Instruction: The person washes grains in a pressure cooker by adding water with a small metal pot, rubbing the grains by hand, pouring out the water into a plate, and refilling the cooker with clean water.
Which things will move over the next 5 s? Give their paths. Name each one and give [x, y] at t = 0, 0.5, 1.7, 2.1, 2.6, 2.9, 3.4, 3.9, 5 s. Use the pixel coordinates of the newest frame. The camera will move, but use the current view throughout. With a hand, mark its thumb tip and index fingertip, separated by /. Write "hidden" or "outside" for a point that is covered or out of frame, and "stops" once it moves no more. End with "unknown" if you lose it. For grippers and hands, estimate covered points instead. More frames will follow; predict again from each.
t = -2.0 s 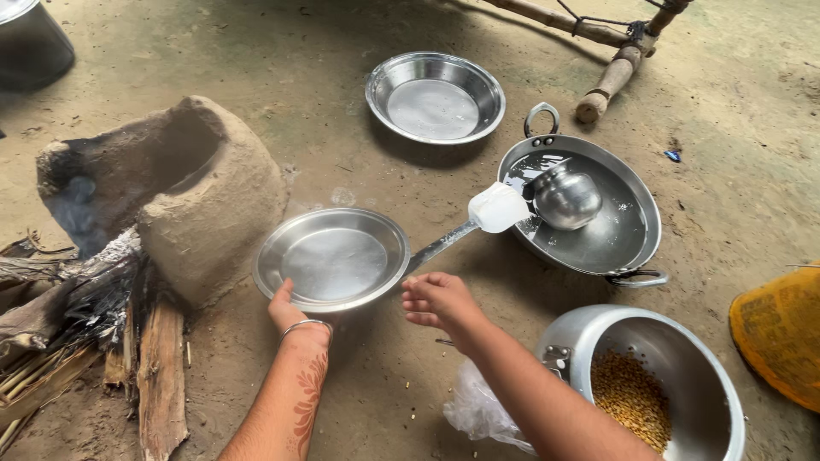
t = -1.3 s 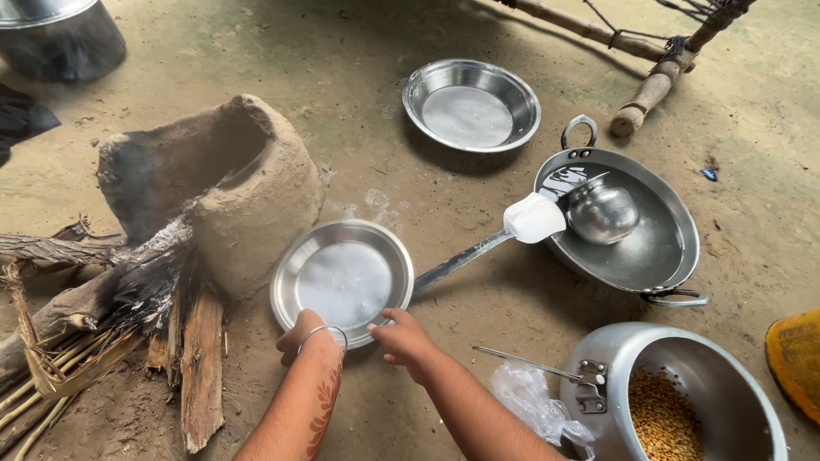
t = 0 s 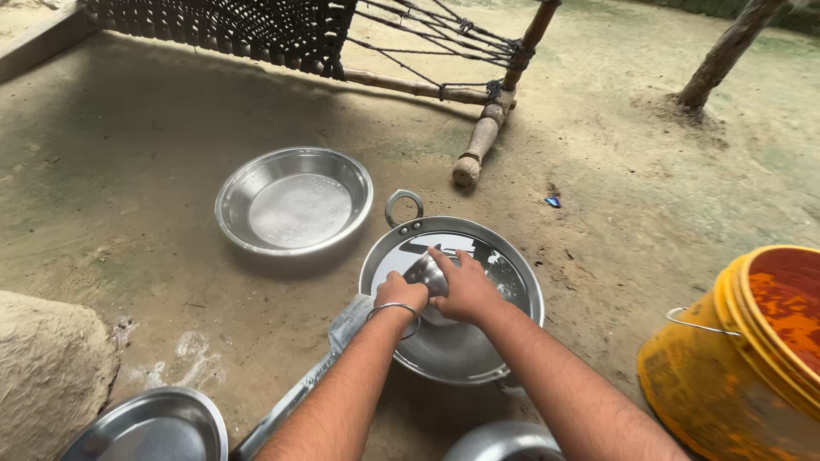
small round steel pot: [432, 278] [430, 277] [549, 458] outside outside outside outside [536, 442] [482, 289]
left hand: [418, 294]/[396, 281] [414, 267]/[407, 270] [511, 439]/[475, 354] outside/[496, 454] outside/[497, 447] outside/[541, 448] [566, 434]/[557, 449] [497, 368]/[504, 374] [439, 331]/[443, 331]
right hand: [436, 305]/[432, 246] [415, 277]/[419, 262] outside/[588, 440] outside outside outside [601, 444]/outside [531, 367]/[576, 397] [458, 310]/[453, 293]

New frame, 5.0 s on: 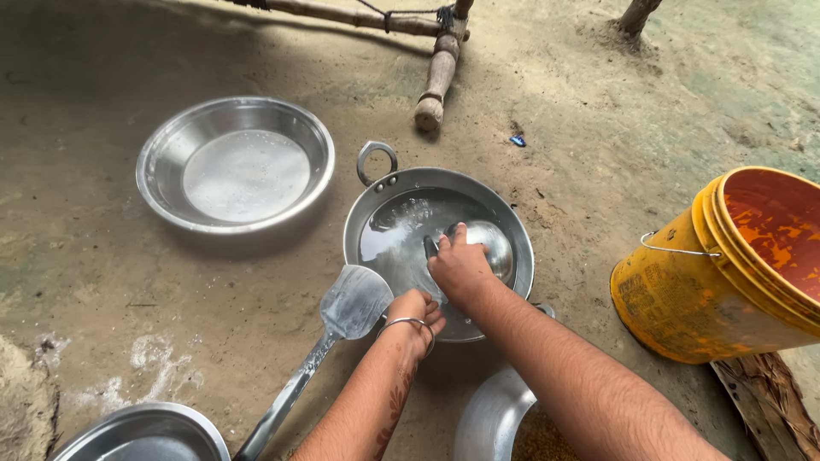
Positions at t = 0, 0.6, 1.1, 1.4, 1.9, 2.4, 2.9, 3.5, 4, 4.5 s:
small round steel pot: [474, 254] [463, 277] outside outside outside outside [460, 305] [423, 278] [483, 326] [483, 326]
aluminium pressure cooker: [532, 425] [532, 425] [532, 425] [532, 425] [532, 425] [532, 425] [532, 425] [544, 451] outside outside
left hand: [427, 300]/[429, 298] [424, 295]/[405, 264] [579, 400]/[537, 329] outside/[590, 399] outside/[611, 411] [618, 437]/[571, 356] [435, 313]/[415, 266] outside/[453, 459] outside outside
right hand: [451, 278]/[442, 261] [469, 276]/[469, 261] [628, 403]/[620, 386] outside outside [628, 397]/[610, 428] [471, 267]/[476, 284] [446, 294]/[458, 278] [460, 341]/[454, 330] outside

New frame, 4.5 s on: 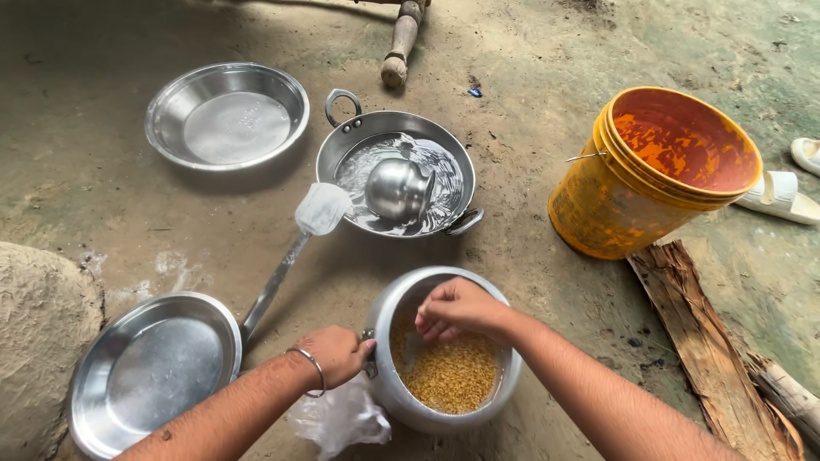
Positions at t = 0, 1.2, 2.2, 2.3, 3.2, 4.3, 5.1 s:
yellow grains: [451, 374] [449, 403] [423, 382] [423, 379] [419, 378] [433, 363] [447, 359]
left hand: [372, 343]/[350, 362] [432, 348]/[422, 352] [462, 319]/[453, 318] [463, 316]/[451, 309] [454, 310]/[441, 311] [450, 306]/[455, 309] [457, 303]/[446, 304]
right hand: [423, 309]/[422, 324] [445, 348]/[449, 348] [467, 306]/[443, 318] [460, 297]/[440, 308] [454, 294]/[443, 304] [450, 308]/[437, 320] [456, 303]/[439, 308]

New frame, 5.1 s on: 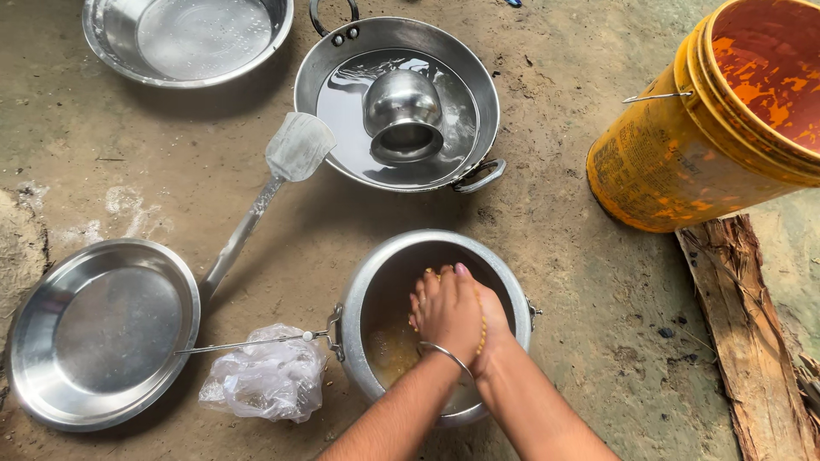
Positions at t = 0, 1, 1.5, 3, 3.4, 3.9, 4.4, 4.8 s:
yellow grains: [442, 336] [441, 351] [456, 325] [451, 311] [439, 347] [435, 342] [452, 327] [466, 336]
left hand: [461, 267]/[448, 264] [411, 297]/[416, 300] [446, 299]/[454, 294] [428, 252]/[430, 268] [429, 291]/[425, 295] [429, 333]/[419, 338] [452, 294]/[446, 282] [461, 278]/[443, 271]
right hand: [459, 267]/[437, 274] [475, 296]/[468, 298] [444, 284]/[441, 294] [446, 269]/[429, 278] [447, 292]/[447, 299] [436, 327]/[425, 330] [450, 283]/[438, 296] [461, 278]/[439, 280]

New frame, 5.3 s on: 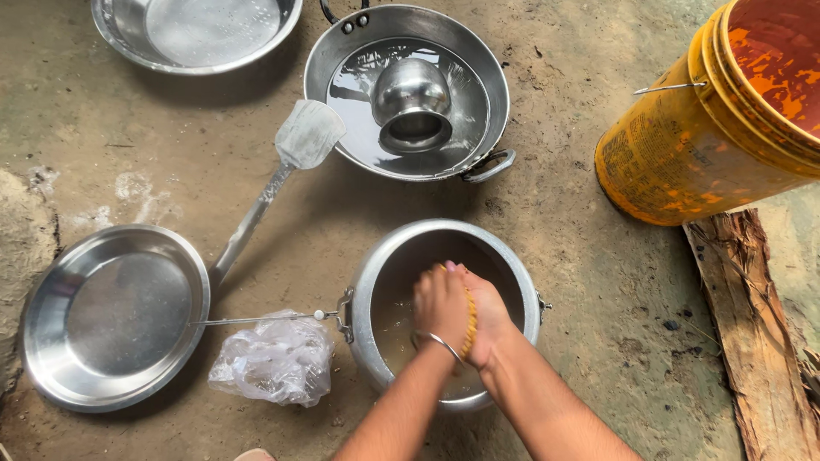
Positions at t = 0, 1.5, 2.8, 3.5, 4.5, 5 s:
yellow grains: [466, 320] [444, 333] [468, 298] [461, 288] [446, 370] [470, 308]
left hand: [454, 274]/[442, 267] [441, 313]/[445, 315] [449, 250]/[444, 260] [437, 259]/[431, 272] [438, 296]/[429, 303] [464, 273]/[460, 281]
right hand: [455, 259]/[437, 270] [456, 316]/[441, 318] [460, 248]/[444, 268] [472, 254]/[453, 260] [434, 355]/[435, 375] [455, 272]/[448, 271]

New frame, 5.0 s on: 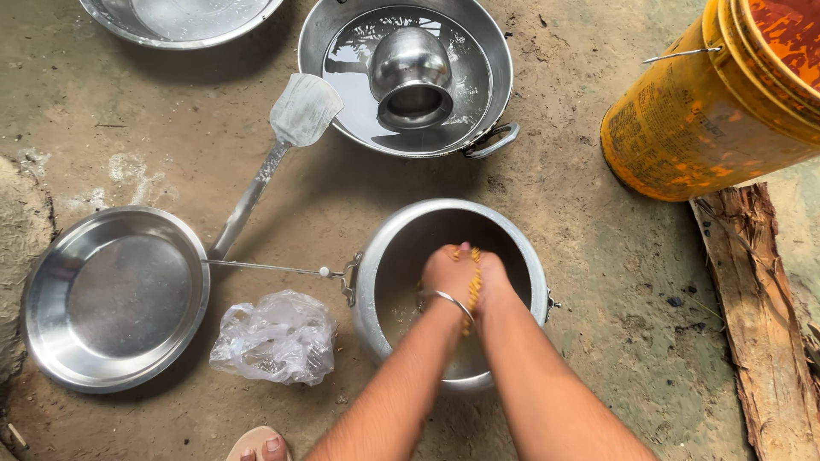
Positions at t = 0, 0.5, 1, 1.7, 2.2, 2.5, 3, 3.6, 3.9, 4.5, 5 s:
yellow grains: [471, 287] [472, 286] [467, 276] [432, 271] [429, 267] [427, 266] [438, 264] hidden hidden hidden hidden
left hand: [465, 252]/[460, 260] [463, 238]/[459, 244] [447, 232]/[450, 244] [424, 243]/[424, 262] [427, 252]/[426, 269] [427, 255]/[425, 271] [433, 244]/[432, 254] [475, 265]/[472, 266] [478, 264]/[473, 261] [488, 279]/[483, 269] [456, 257]/[457, 266]
right hand: [456, 252]/[449, 250] [464, 231]/[443, 246] [455, 221]/[446, 244] [434, 266]/[451, 271] [418, 300]/[437, 284] [415, 284]/[438, 238] [465, 275]/[459, 265] [474, 250]/[463, 253] [474, 245]/[465, 249] [471, 246]/[460, 250] [477, 249]/[460, 237]

